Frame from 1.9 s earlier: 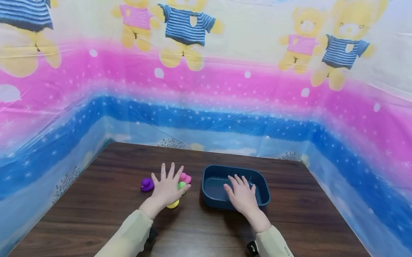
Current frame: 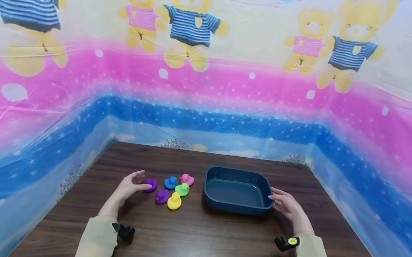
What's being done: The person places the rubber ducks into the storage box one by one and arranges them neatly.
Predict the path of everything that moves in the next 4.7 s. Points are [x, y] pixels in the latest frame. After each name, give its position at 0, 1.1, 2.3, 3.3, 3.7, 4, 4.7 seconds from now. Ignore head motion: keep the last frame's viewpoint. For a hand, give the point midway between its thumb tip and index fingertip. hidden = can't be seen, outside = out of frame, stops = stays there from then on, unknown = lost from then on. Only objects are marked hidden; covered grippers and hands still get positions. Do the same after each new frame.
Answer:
purple rubber duck: [151, 185] [151, 184] [184, 160] [247, 178] [250, 186] [250, 190] [248, 193]
left hand: [147, 175] [150, 180] [182, 157] [244, 175] [246, 183] [246, 188] [243, 186]

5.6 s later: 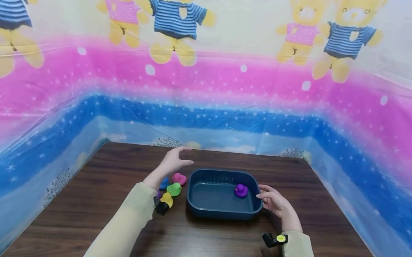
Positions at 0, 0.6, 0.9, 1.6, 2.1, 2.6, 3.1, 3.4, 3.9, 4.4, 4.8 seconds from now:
purple rubber duck: [159, 194] [159, 194] [159, 194] [159, 194] [153, 197] [149, 193] [145, 189] [145, 185] [159, 172] [193, 162] [217, 168]
left hand: [189, 154] [160, 170] [153, 180] [152, 190] [153, 194] [150, 190] [147, 186] [147, 181] [161, 168] [193, 160] [217, 166]

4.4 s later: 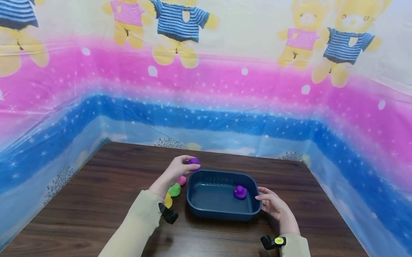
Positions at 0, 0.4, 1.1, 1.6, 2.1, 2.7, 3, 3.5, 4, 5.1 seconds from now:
purple rubber duck: [194, 163] [217, 169] [228, 182] [230, 188] [229, 190] stops
left hand: [194, 161] [217, 167] [228, 180] [228, 186] [227, 188] [223, 184] [216, 180] [191, 174] [169, 175] [166, 193]

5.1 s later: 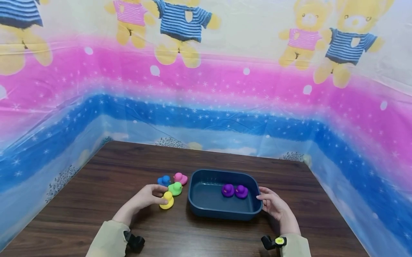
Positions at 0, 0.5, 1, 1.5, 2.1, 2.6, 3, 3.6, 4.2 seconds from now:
yellow rubber duck: [167, 201] [167, 201] [164, 198] [160, 195] [160, 192] [171, 177] [189, 168] [213, 175] [217, 183]
left hand: [167, 192] [167, 195] [164, 193] [161, 191] [161, 187] [172, 172] [189, 163] [211, 170] [216, 178]

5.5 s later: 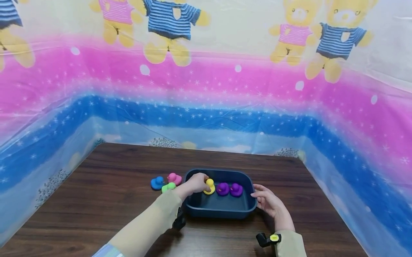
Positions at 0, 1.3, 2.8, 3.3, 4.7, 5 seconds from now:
blue rubber duck: [158, 183] [158, 183] [157, 183] [154, 184] [161, 175] [177, 169]
left hand: [206, 181] [171, 163] [159, 178] [157, 179] [164, 169] [178, 165]

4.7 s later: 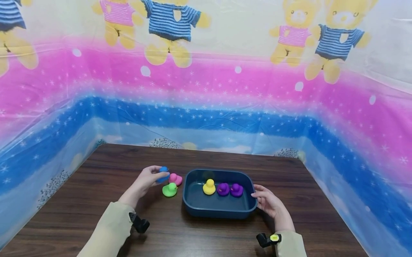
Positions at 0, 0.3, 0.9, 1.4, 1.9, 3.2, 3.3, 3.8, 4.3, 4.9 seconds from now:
blue rubber duck: [162, 175] [178, 169] [210, 175] [231, 187] [239, 198] [242, 206] stops
left hand: [164, 169] [178, 165] [210, 171] [230, 182] [238, 194] [233, 194] [230, 191] [211, 173] [187, 166] [174, 174]

